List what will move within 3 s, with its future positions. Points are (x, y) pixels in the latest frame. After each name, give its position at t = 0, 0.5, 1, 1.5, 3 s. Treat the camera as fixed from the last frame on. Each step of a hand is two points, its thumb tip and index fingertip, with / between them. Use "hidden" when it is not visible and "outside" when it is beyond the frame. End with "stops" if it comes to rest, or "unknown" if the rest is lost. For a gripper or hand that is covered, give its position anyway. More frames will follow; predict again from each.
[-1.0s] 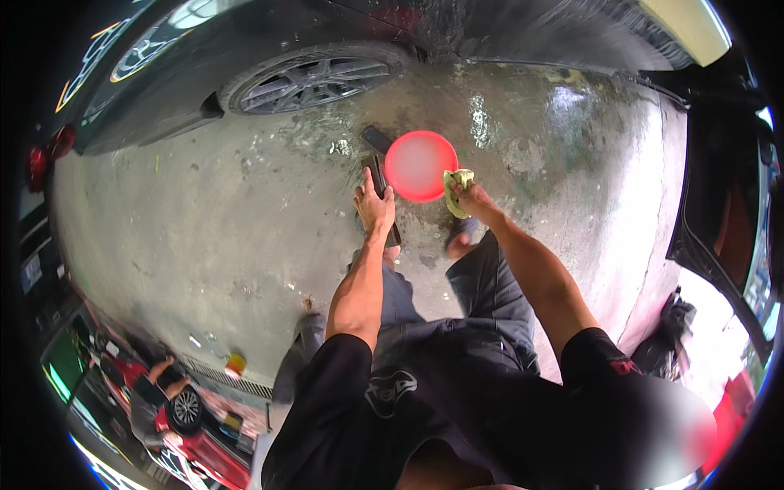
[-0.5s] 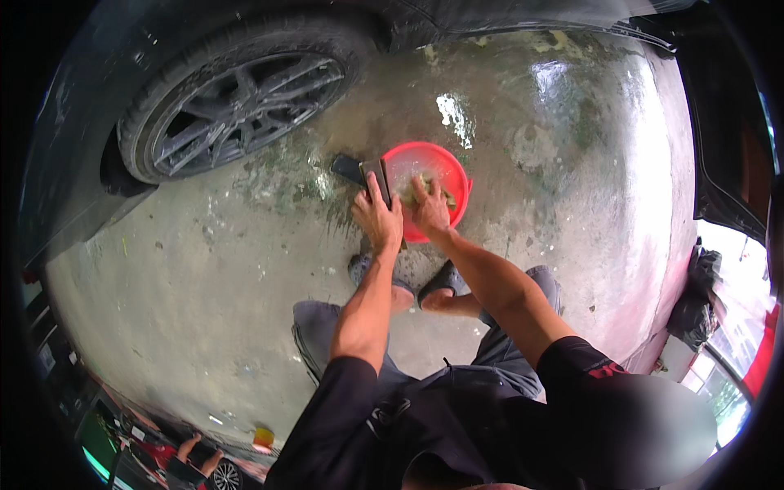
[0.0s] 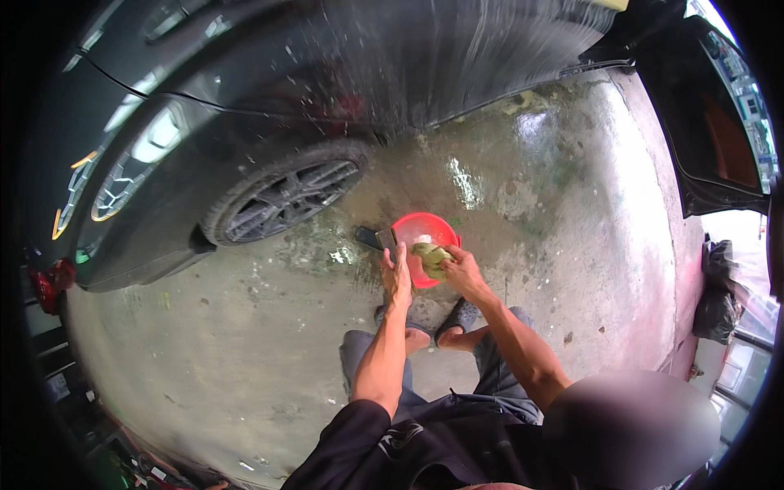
yellow-green cloth: (430, 258) (449, 180) outside outside outside
long dark sanding block: (388, 247) (408, 302) hidden hidden hidden
left hand: (405, 245)/(394, 247) (490, 178)/(485, 177) outside (210, 27)/outside unknown
right hand: (443, 262)/(436, 248) (499, 159)/(448, 157) outside outside outside

